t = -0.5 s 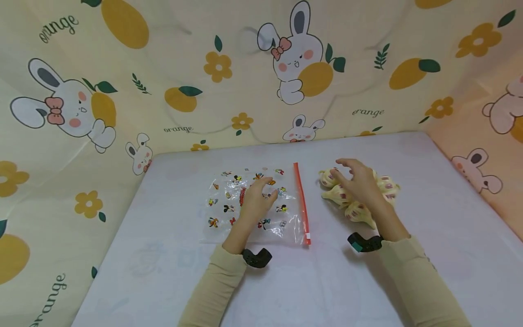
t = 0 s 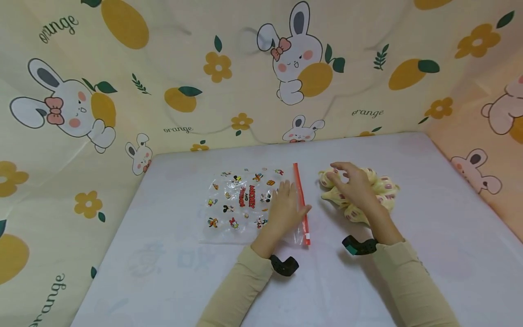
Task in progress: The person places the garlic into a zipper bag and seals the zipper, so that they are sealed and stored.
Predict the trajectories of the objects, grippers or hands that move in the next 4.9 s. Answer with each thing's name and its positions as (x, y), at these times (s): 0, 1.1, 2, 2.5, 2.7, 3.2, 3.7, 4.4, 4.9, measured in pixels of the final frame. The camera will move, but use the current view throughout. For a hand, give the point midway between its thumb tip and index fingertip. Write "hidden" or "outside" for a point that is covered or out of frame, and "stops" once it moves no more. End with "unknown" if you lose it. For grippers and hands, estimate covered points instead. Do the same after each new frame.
clear cartoon-print zipper bag with red zip: (257, 204) (254, 202) (252, 201) (252, 200) (252, 201) (252, 199) (252, 197) (253, 192) (255, 189)
left hand: (306, 194) (303, 190) (301, 188) (299, 191) (300, 192) (295, 189) (285, 178) (271, 170) (265, 165)
right hand: (334, 169) (320, 178) (309, 197) (306, 200) (306, 200) (307, 200) (308, 199) (310, 195) (315, 190)

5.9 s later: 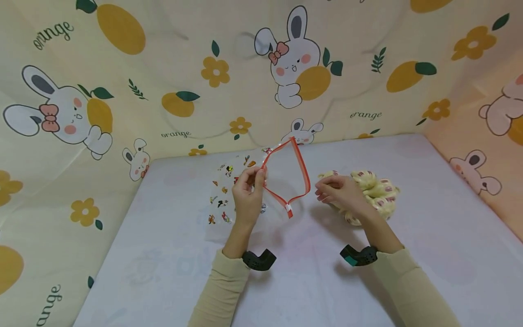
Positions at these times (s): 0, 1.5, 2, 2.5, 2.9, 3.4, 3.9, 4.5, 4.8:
purple-streaked garlic bulb: (329, 178) (329, 178) (329, 178) (329, 182) (329, 181) (329, 172) (328, 165) (317, 163) (314, 162)
right hand: (322, 186) (338, 169) (335, 172) (335, 175) (334, 176) (334, 168) (334, 160) (325, 158) (322, 159)

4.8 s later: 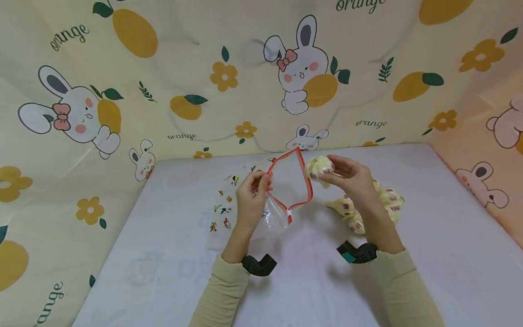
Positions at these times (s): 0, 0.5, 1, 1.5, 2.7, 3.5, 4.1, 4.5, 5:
purple-streaked garlic bulb: (320, 168) (304, 175) (298, 179) (268, 200) hidden hidden hidden hidden hidden
right hand: (328, 165) (313, 172) (307, 177) (306, 178) (337, 187) (350, 192) (350, 197) (349, 199) (347, 202)

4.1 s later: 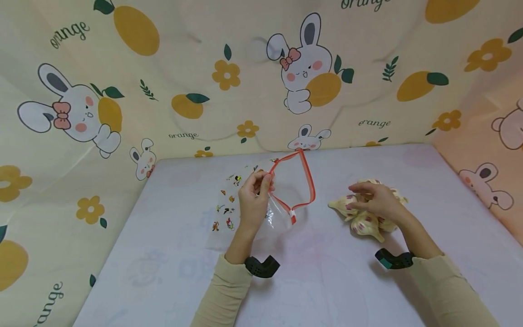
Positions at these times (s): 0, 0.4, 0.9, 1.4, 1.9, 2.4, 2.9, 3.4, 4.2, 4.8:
purple-streaked garlic bulb: (347, 207) (347, 207) (347, 206) (347, 204) (345, 195) (338, 187) (336, 182) (329, 180) (322, 183) (316, 185)
right hand: (353, 198) (351, 199) (350, 203) (350, 200) (349, 192) (344, 183) (341, 178) (336, 176) (329, 179) (323, 182)

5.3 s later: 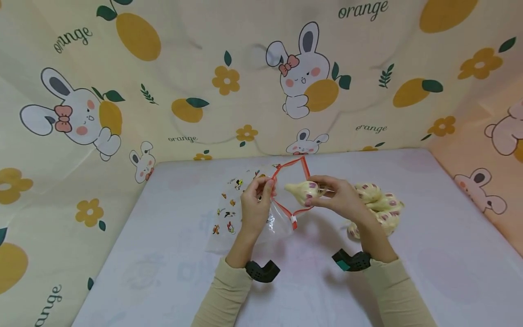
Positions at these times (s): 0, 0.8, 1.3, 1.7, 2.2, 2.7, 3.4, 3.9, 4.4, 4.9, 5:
purple-streaked garlic bulb: (355, 231) (355, 231) (355, 231) (355, 231) (355, 231) (362, 228) (356, 226) (349, 227) (347, 228) (347, 224) (346, 222)
right hand: (311, 190) (314, 190) (336, 192) (348, 197) (359, 209) (367, 218) (362, 224) (351, 224) (349, 225) (349, 221) (349, 220)

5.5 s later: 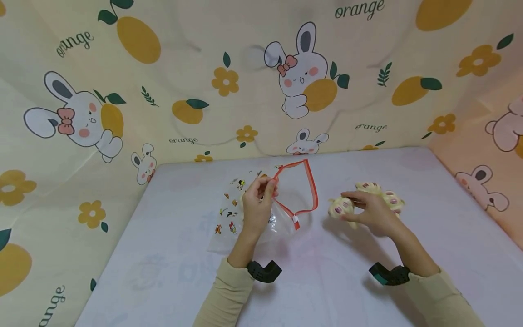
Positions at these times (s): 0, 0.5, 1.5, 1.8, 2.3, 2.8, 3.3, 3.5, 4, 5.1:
purple-streaked garlic bulb: (341, 209) (335, 198) (323, 184) (321, 183) (313, 184) (307, 186) (304, 188) (301, 190) hidden hidden
right hand: (345, 206) (340, 195) (328, 181) (326, 181) (318, 182) (311, 183) (309, 186) (307, 187) stops

